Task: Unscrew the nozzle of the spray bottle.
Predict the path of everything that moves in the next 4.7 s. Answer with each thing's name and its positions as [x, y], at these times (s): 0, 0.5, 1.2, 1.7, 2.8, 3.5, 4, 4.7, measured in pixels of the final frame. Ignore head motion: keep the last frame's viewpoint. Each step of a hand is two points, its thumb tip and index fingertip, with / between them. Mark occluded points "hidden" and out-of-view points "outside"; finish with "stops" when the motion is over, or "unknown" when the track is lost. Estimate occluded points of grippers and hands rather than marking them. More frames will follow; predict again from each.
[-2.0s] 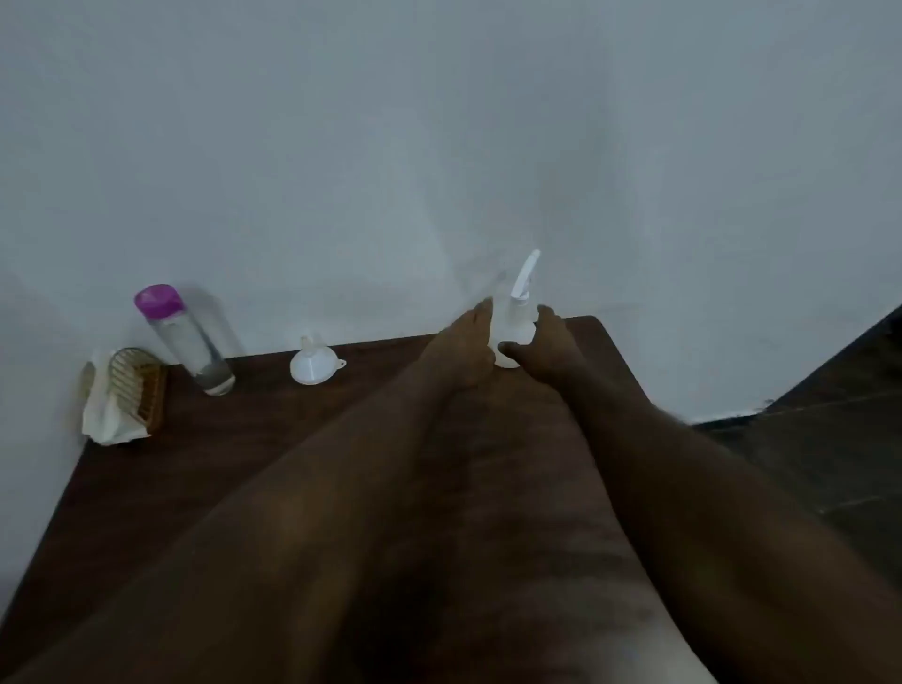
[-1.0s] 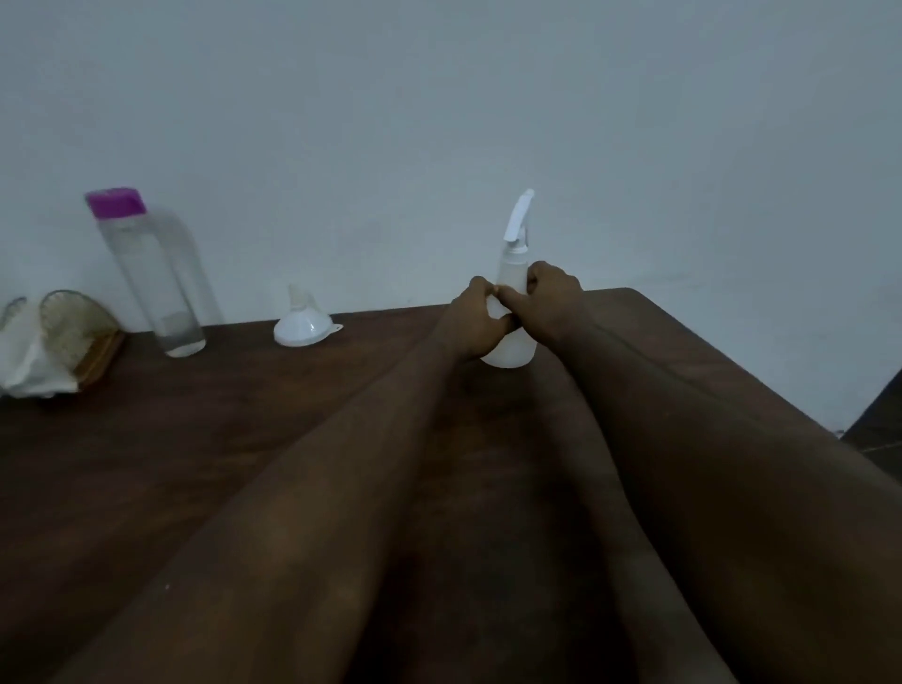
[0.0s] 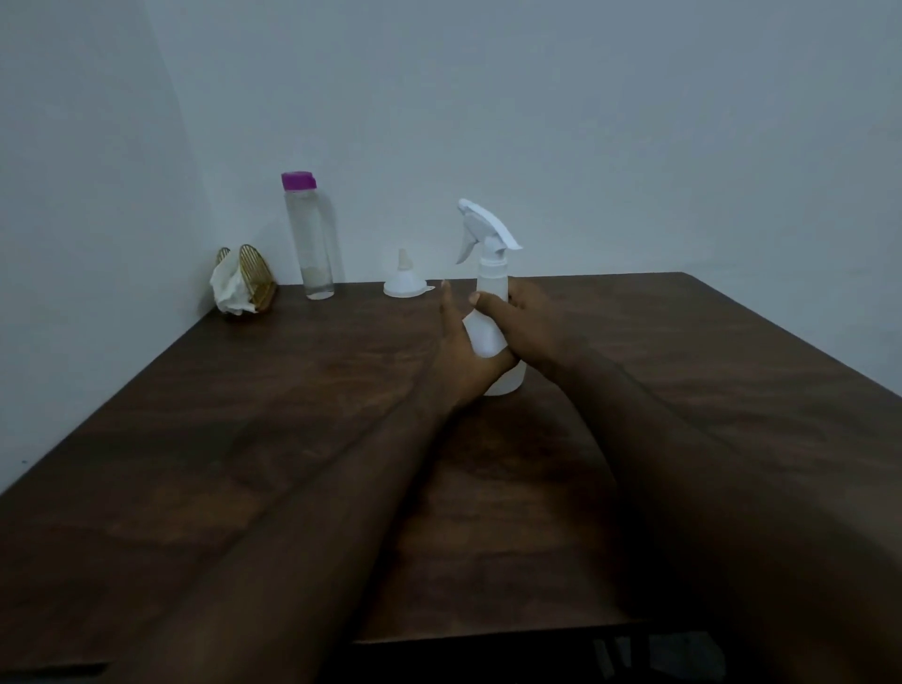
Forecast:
white trigger nozzle with tube: [488, 231] [488, 230] [493, 229] [487, 231] [483, 232] [469, 233] stops
left hand: [517, 349]/[455, 292] [519, 345]/[469, 307] [516, 349]/[471, 306] [515, 346]/[484, 313] [505, 361]/[475, 325] [495, 304]/[427, 252] [488, 297]/[432, 251] [488, 296]/[427, 251]
right hand: [473, 294]/[476, 309] [471, 259]/[495, 264] [472, 265]/[496, 267] [479, 270]/[477, 279] [472, 272]/[505, 264] [470, 271]/[476, 272] [464, 275]/[476, 268] [470, 269]/[470, 279]

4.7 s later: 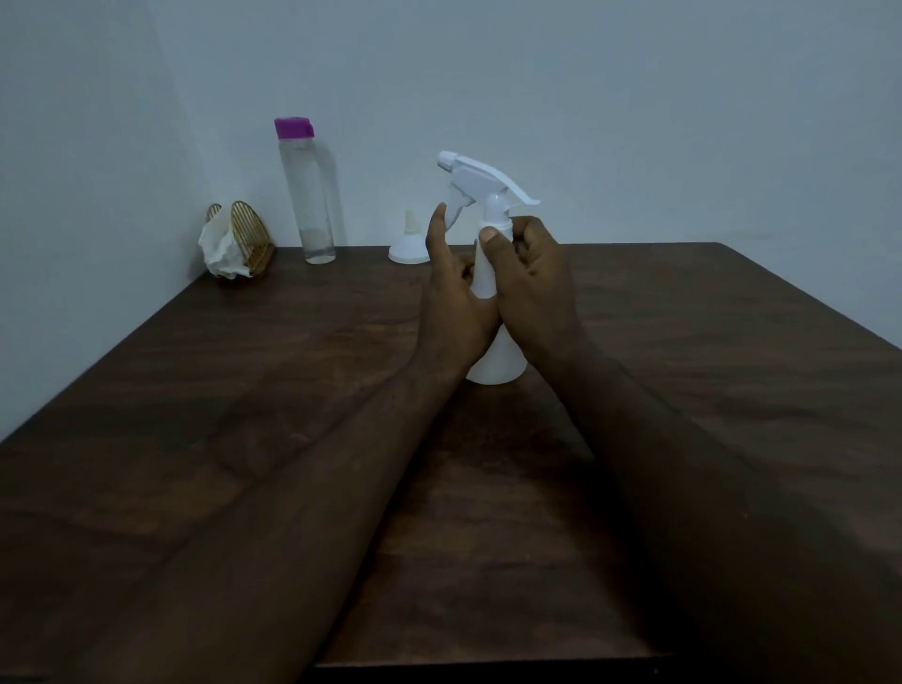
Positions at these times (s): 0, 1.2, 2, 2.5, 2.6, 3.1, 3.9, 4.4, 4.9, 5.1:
white trigger nozzle with tube: [483, 186] [481, 186] [484, 184] [484, 186] [484, 184] [484, 182] [607, 126] [596, 118] [678, 205] [672, 261]
left hand: [504, 264]/[436, 209] [516, 269]/[435, 206] [507, 267]/[439, 205] [508, 266]/[441, 200] [510, 266]/[444, 199] [519, 277]/[442, 199] [519, 280]/[497, 276] [516, 279]/[494, 264] [514, 282]/[486, 254] [508, 287]/[484, 267]
right hand: [485, 231]/[485, 243] [492, 226]/[477, 240] [488, 226]/[480, 238] [481, 227]/[488, 247] [472, 227]/[490, 219] [472, 231]/[500, 239] [582, 134]/[585, 147] [561, 133]/[584, 126] [650, 181]/[653, 216] [666, 222]/[654, 245]

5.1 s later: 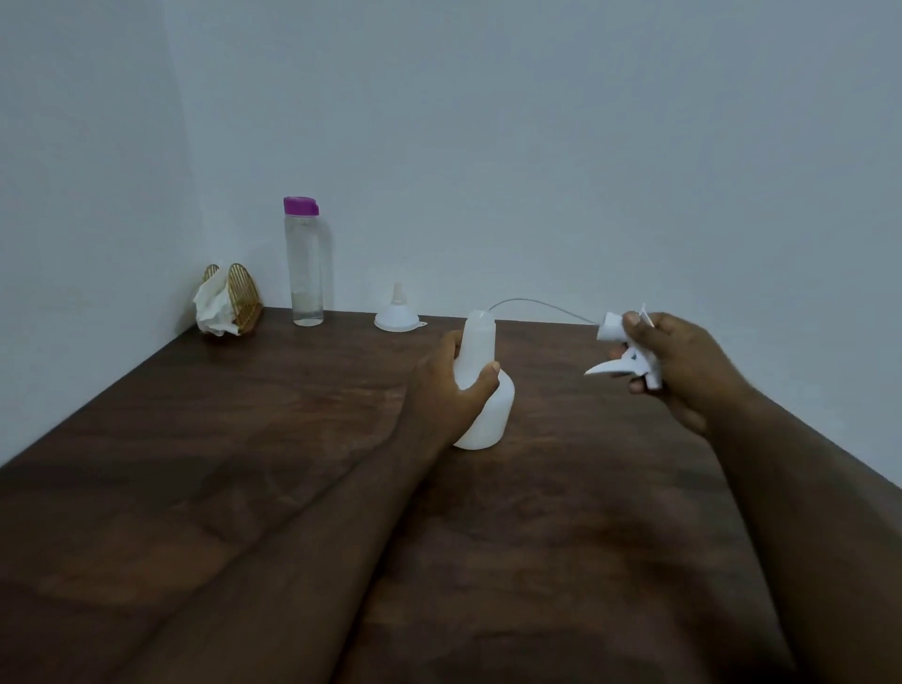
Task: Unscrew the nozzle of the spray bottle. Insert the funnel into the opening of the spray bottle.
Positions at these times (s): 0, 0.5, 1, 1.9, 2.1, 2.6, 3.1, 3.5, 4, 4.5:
white trigger nozzle with tube: [633, 350] [645, 366] [635, 377] [638, 373] [630, 381] [623, 391] [634, 385] [638, 382] [663, 372] [663, 375]
left hand: [494, 363]/[472, 343] [482, 356]/[472, 343] [485, 358]/[468, 344] [483, 358]/[460, 344] stops
right hand: [627, 317]/[617, 335] [636, 337]/[630, 350] [637, 341]/[620, 354] [632, 347]/[612, 357] [628, 352]/[610, 360] [625, 358]/[608, 364] [639, 348]/[619, 356] [635, 350]/[615, 359] [679, 340]/[639, 346] [646, 380]/[668, 378]

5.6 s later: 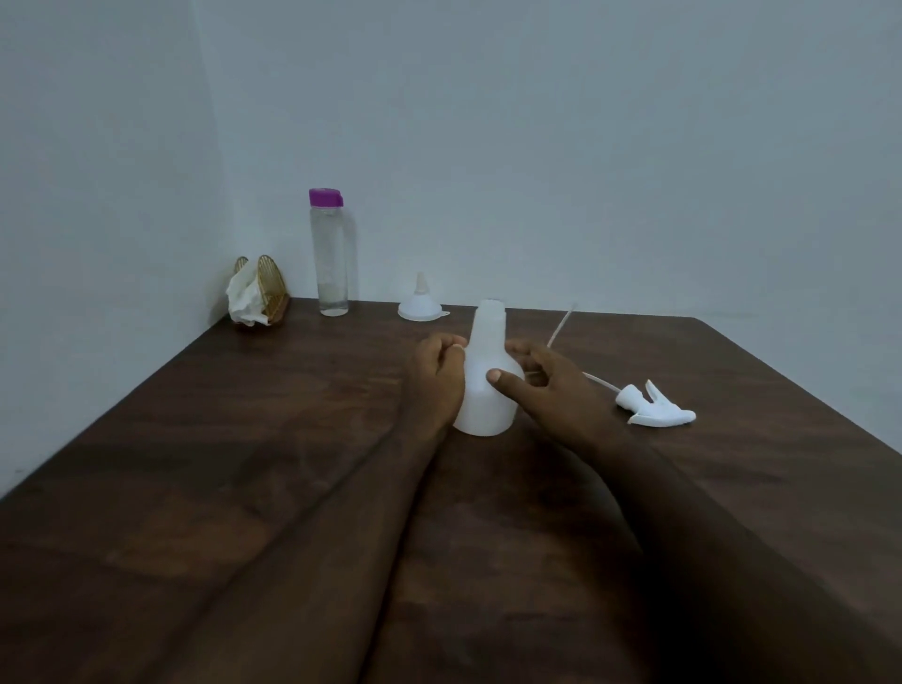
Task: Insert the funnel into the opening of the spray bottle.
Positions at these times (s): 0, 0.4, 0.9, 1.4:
left hand: [456, 344]/[468, 348] [424, 331]/[430, 345] [419, 312]/[403, 299] [410, 308]/[384, 281]
right hand: [490, 371]/[498, 345] [537, 314]/[528, 323] [438, 327]/[456, 320] [412, 317]/[433, 293]

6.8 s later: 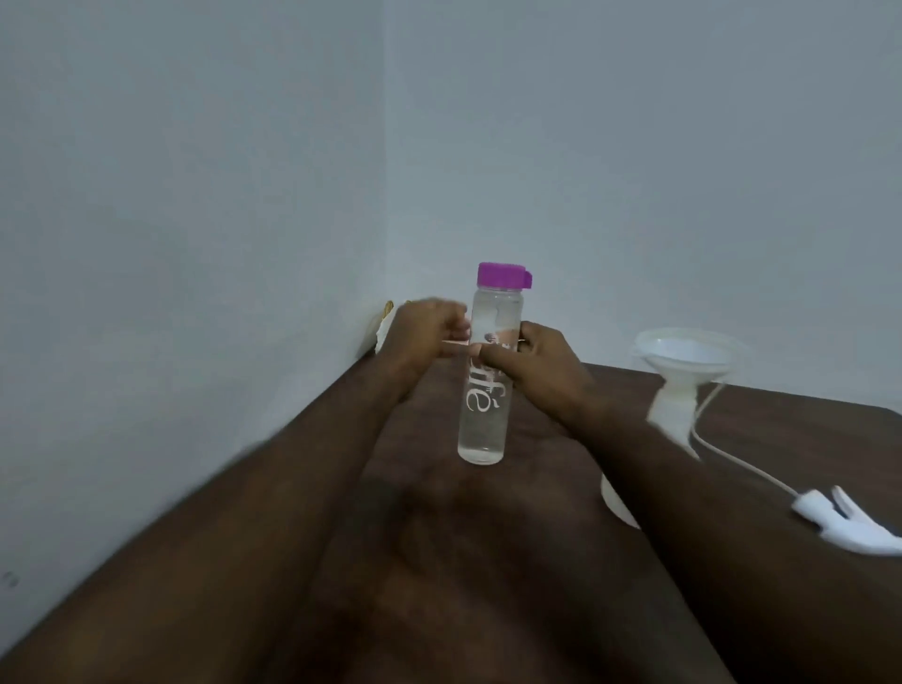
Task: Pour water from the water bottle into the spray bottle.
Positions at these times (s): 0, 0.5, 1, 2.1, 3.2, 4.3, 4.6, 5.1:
clear water bottle: [489, 375] [652, 454] [639, 453] [668, 517] [673, 529] [675, 529] [676, 529] [685, 531]
purple bottle cap: [503, 276] [673, 271] [703, 283] [738, 396] [778, 430] [777, 416] [767, 390] [573, 429]
left hand: [463, 312]/[474, 314] [673, 274]/[667, 283] [730, 293]/[682, 284] [753, 346]/[723, 358] [727, 324]/[698, 347] [770, 408]/[722, 347] [787, 370]/[717, 380] [560, 373]/[562, 414]
right hand: [475, 352]/[480, 344] [606, 392]/[611, 385] [593, 406]/[609, 373] [609, 459]/[646, 423] [631, 476]/[670, 438] [649, 479]/[676, 440] [648, 483]/[677, 444] [657, 492]/[681, 466]

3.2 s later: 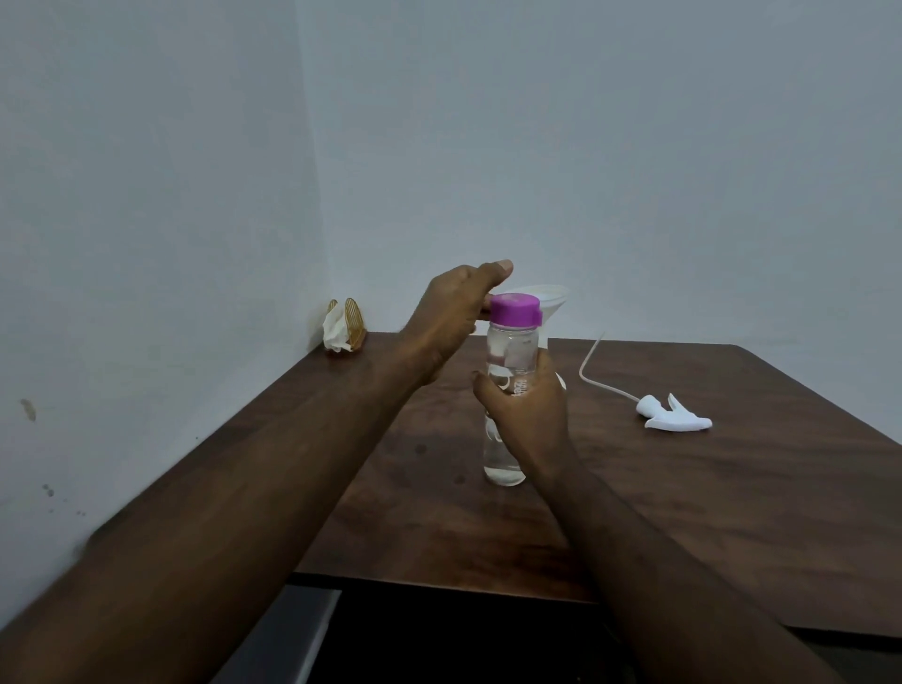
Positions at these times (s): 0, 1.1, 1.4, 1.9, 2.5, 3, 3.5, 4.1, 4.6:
clear water bottle: [509, 402] [509, 402] [509, 400] [512, 398] [512, 396] [515, 393] [594, 366] [613, 357] [646, 340]
purple bottle cap: [516, 310] [517, 304] [511, 291] [442, 347] [414, 441] stops
left hand: [501, 262]/[503, 282] [533, 308]/[515, 280] [540, 286]/[515, 300] [436, 316]/[447, 348] [428, 412]/[406, 431] [478, 318]/[477, 342] [511, 291]/[508, 307] [497, 291]/[504, 293] [498, 293]/[506, 292]
right hand: [478, 370]/[507, 347] [489, 371]/[509, 347] [487, 372]/[508, 350] [491, 376]/[508, 361] [491, 375]/[506, 361] [494, 372]/[508, 358] [571, 341]/[580, 338] [587, 337]/[602, 340] [601, 331]/[631, 327]

